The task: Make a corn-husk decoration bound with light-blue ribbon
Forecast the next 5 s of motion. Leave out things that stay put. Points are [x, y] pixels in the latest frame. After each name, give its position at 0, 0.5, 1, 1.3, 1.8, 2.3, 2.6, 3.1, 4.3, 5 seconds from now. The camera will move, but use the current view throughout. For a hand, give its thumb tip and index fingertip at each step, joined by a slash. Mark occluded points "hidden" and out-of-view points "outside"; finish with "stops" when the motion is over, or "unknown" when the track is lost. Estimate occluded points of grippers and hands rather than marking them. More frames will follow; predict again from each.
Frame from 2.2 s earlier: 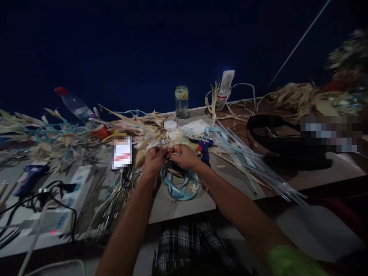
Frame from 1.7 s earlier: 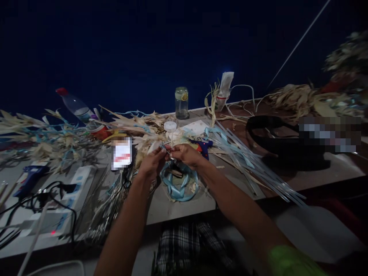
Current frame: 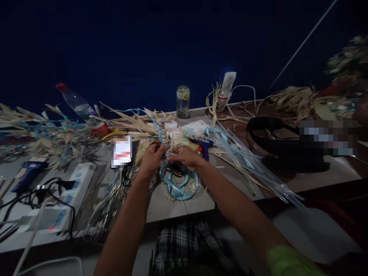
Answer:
right hand: [166, 160]/[169, 159] [169, 157]/[170, 159] [167, 158]/[168, 158] [166, 160]/[168, 160] [167, 158]/[169, 159] [166, 152]/[171, 159] [166, 157]/[168, 159] [168, 157]/[169, 159] [175, 148]/[173, 147] [218, 157]/[215, 155]

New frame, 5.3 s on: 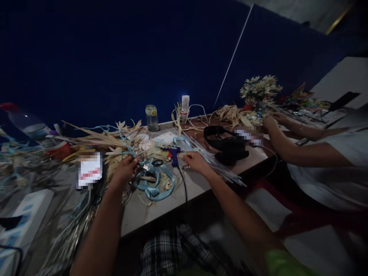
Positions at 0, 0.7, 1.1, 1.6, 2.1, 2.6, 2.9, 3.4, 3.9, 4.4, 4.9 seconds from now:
blue hot glue gun with orange trigger: [174, 154] [179, 149] [173, 145] [169, 155] [165, 157] [165, 158] [165, 157] [166, 157] [173, 153] [174, 152] [163, 156]
right hand: [182, 156]/[184, 161] [177, 151]/[176, 153] [174, 147]/[166, 148] [164, 162]/[161, 160] [161, 165]/[158, 163] [161, 166]/[158, 164] [160, 165]/[157, 163] [161, 165]/[159, 163] [167, 156]/[165, 159] [174, 144]/[173, 156] [160, 149]/[162, 152]

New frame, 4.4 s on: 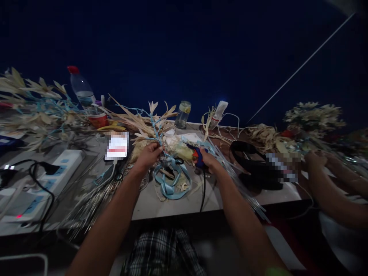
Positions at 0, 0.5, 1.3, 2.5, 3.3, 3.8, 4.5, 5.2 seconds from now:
corn-husk flower branch with blue-wrapped stem: [156, 130] [159, 131] [161, 132] [166, 135] [163, 138] [151, 135] [142, 135] [140, 138]
light-blue ribbon: [171, 182] [171, 182] [172, 184] [173, 184] [173, 184] [173, 182] [170, 184] [164, 183]
blue hot glue gun with orange trigger: [197, 155] [188, 155] [193, 154] stops
left hand: [165, 148]/[164, 151] [166, 148]/[164, 153] [165, 147]/[166, 151] [169, 152]/[169, 155] [170, 152]/[169, 153] [168, 151]/[166, 152] [164, 152]/[164, 152] [147, 162]/[147, 163]
right hand: [201, 147]/[195, 159] [190, 147]/[188, 151] [172, 156]/[170, 160] [172, 157]/[173, 159] [173, 155]/[172, 156] [180, 147]/[177, 145] [172, 167]/[172, 162] [168, 166]/[172, 162]

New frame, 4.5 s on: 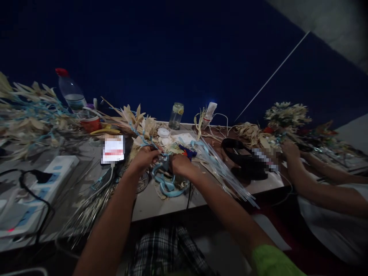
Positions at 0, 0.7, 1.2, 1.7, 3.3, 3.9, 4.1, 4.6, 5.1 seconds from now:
corn-husk flower branch with blue-wrapped stem: [141, 136] [140, 138] [147, 138] [147, 138] [141, 138] [146, 138] stops
black-handled scissors: [168, 163] [167, 164] [168, 164] [176, 147] [180, 164] [178, 163] [178, 163] [175, 165] [174, 166]
left hand: [162, 152]/[162, 152] [150, 161]/[149, 162] [158, 159]/[159, 161] [161, 152]/[160, 151] [163, 148]/[161, 150] [164, 148]/[161, 151] [165, 148]/[162, 151] stops
right hand: [170, 166]/[170, 162] [167, 166]/[170, 162] [169, 170]/[169, 162] [180, 148]/[176, 148] [185, 171]/[180, 169] [183, 173]/[177, 169] [180, 171]/[175, 167] [173, 173]/[169, 164] unknown

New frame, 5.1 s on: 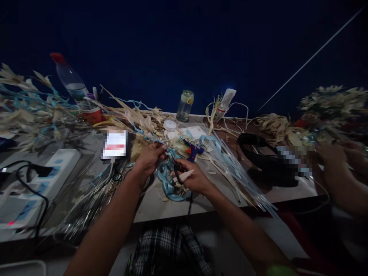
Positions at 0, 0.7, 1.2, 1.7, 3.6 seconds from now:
corn-husk flower branch with blue-wrapped stem: [147, 133] [147, 133] [150, 133] [151, 134] [140, 131]
black-handled scissors: [177, 166] [174, 167] [175, 167] hidden [166, 158]
left hand: [171, 146]/[164, 149] [170, 145]/[164, 149] [173, 145]/[166, 150] [172, 147]/[167, 151] [163, 143]/[163, 148]

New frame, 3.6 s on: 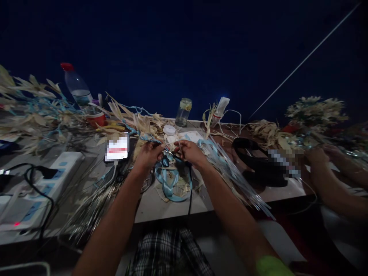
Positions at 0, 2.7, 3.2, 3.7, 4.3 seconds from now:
blue hot glue gun with orange trigger: hidden [199, 143] [193, 149] [190, 150] [190, 151]
right hand: [180, 148]/[173, 147] [195, 145]/[190, 143] [188, 153]/[186, 159] [184, 156]/[184, 163] [184, 156]/[183, 163]

